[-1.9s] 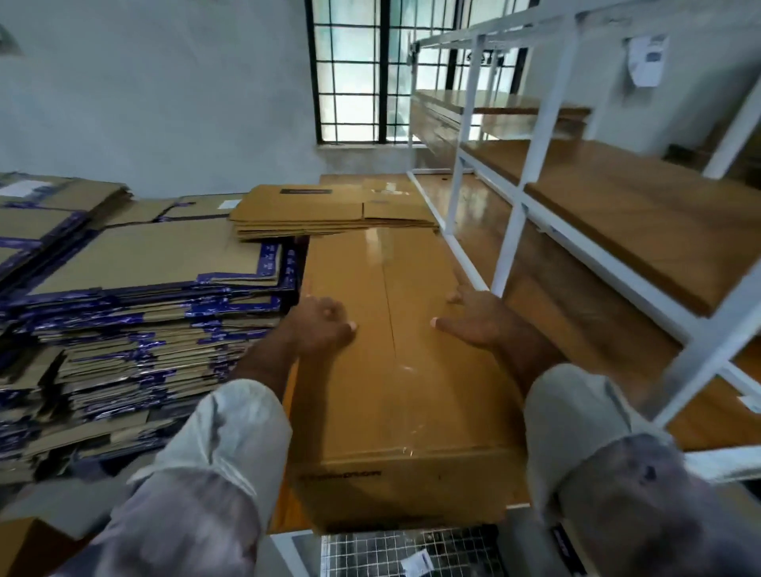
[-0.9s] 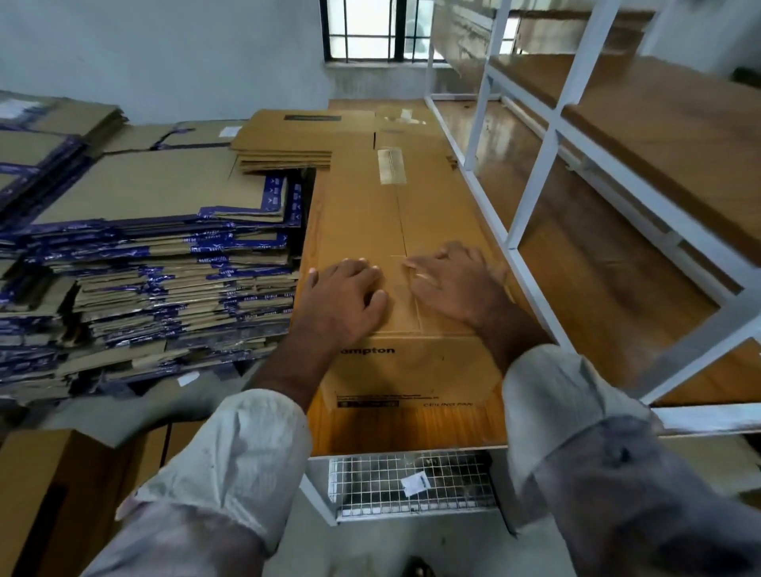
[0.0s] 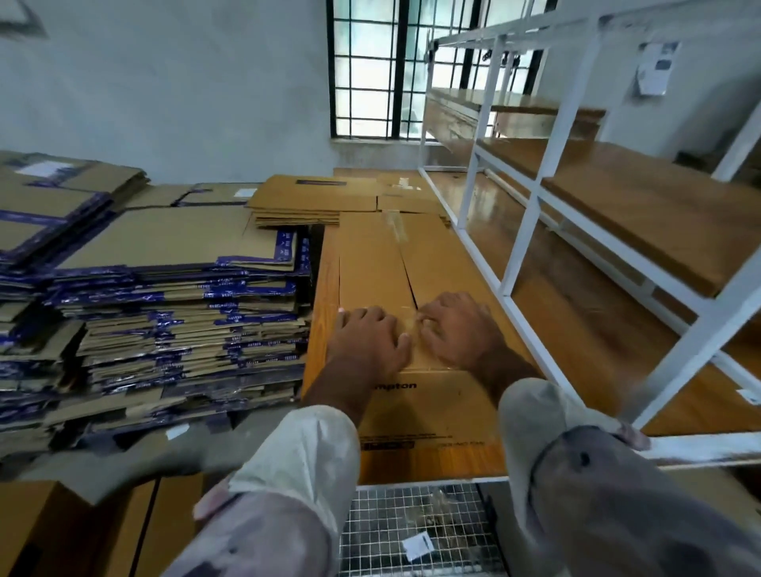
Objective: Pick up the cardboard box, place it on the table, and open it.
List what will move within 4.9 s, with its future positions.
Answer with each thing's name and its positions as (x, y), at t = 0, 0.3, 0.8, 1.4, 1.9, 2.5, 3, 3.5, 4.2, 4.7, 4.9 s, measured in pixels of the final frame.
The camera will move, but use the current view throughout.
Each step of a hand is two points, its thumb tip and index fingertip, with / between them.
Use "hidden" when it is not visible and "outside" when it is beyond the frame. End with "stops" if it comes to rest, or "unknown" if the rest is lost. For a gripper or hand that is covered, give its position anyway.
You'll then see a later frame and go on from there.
brown Crompton cardboard box: (410, 315) (416, 316) (419, 314) (415, 311) (414, 313) (413, 310) (415, 318) (418, 317) (420, 311) (457, 310) (453, 313)
left hand: (409, 333)/(395, 325) (426, 347)/(394, 321) (442, 373)/(391, 323) (440, 371)/(391, 321) (440, 371)/(391, 321) (439, 363)/(401, 329) (432, 368)/(432, 328) (431, 378)/(431, 330) (414, 414)/(419, 344) (461, 337)/(432, 308) (451, 340)/(425, 299)
right hand: (420, 324)/(420, 315) (422, 324)/(419, 317) (421, 322)/(421, 319) (408, 316)/(420, 319) (413, 321)/(420, 317) (433, 335)/(441, 339) (446, 454)/(449, 452) (458, 465)/(472, 440) (443, 352)/(470, 322) (544, 329)/(534, 334) (519, 328)/(519, 326)

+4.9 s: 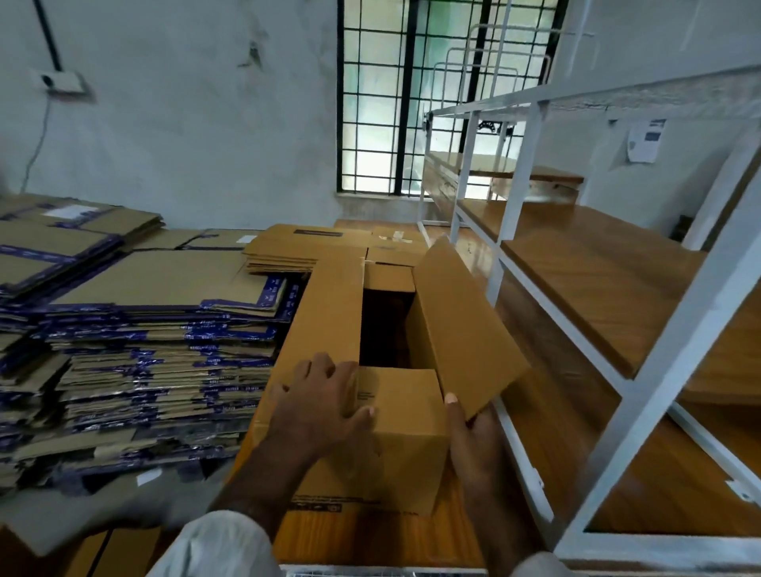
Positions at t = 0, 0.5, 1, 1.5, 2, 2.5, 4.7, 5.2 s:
brown Crompton cardboard box: (380, 375) (356, 366) (343, 365) (333, 364) (313, 377) (325, 365) (260, 365) (284, 365)
left hand: (372, 405)/(354, 359) (174, 350)/(190, 357) (190, 376)/(179, 352) (276, 350)/(272, 342) (297, 383)/(310, 376) (343, 456)/(354, 425) (254, 390)/(228, 420) (255, 380)/(217, 408)
right hand: (448, 396)/(452, 393) (437, 401)/(438, 420) (443, 405)/(457, 411) (344, 352)/(367, 351) (332, 445)/(346, 416) (338, 440)/(349, 438) (326, 353)/(366, 319) (404, 313)/(426, 281)

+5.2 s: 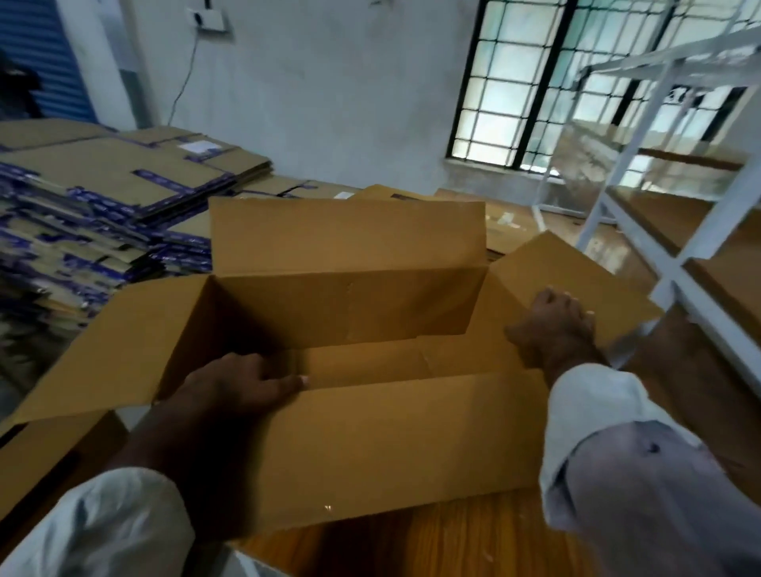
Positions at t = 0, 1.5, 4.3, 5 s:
brown Crompton cardboard box: (351, 357) (331, 358) (357, 405) (285, 389)
left hand: (313, 375)/(271, 387) (194, 431)/(234, 396) (364, 488)/(434, 431) (127, 361)/(116, 340)
right hand: (509, 326)/(549, 291) (337, 436)/(366, 407) outside (440, 451)/(454, 421)

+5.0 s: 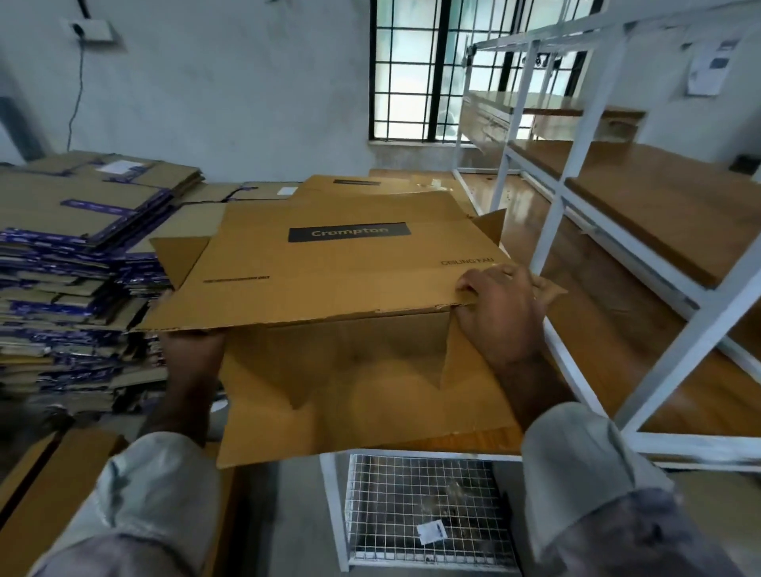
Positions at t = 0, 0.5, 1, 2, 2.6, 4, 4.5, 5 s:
brown Crompton cardboard box: (351, 303) (363, 301) (373, 302) (374, 303) (329, 307) (276, 336) (280, 354) (298, 359)
left hand: (226, 319)/(204, 312) (384, 305)/(382, 300) (377, 292)/(372, 287) (283, 319)/(231, 336) (154, 332)/(148, 322) (191, 388)/(212, 361) (207, 440)/(198, 419) (190, 415)/(186, 410)
right hand: (458, 306)/(461, 287) (428, 346)/(434, 328) (484, 362)/(539, 344) (386, 299)/(376, 280) (374, 303)/(384, 285) (308, 398)/(311, 365) (290, 431)/(320, 388) (332, 438)/(359, 410)

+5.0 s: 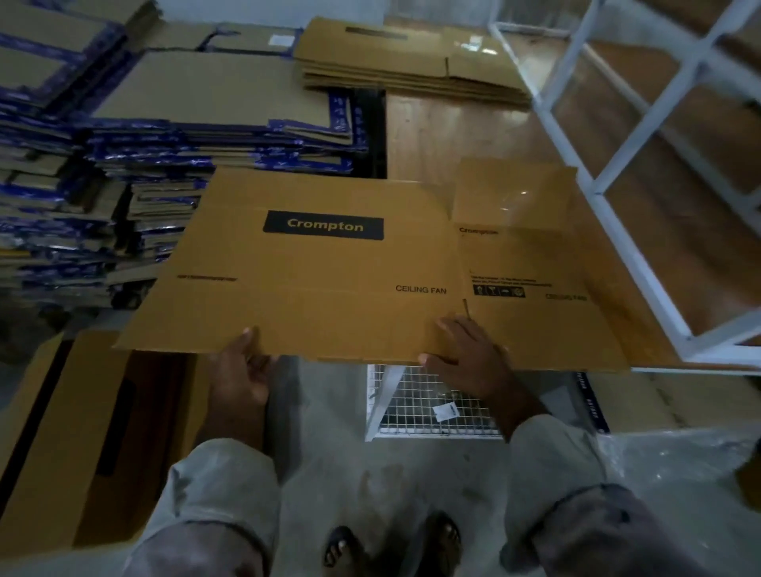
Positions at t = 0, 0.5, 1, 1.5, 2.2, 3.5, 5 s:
brown Crompton cardboard box: (369, 268) (398, 270) (413, 251) (414, 154) (335, 64) (407, 30) (410, 49)
left hand: (251, 329)/(243, 323) (274, 337)/(254, 328) (277, 290)/(274, 291) (265, 146)/(232, 168) (204, 30)/(181, 26) (353, 26)/(347, 31) (355, 13)/(348, 0)
right hand: (419, 354)/(436, 323) (550, 356)/(541, 357) (577, 276)/(579, 269) (623, 175)/(620, 170) (431, 60)/(445, 71) (449, 44)/(451, 44) (376, 23)/(396, 12)

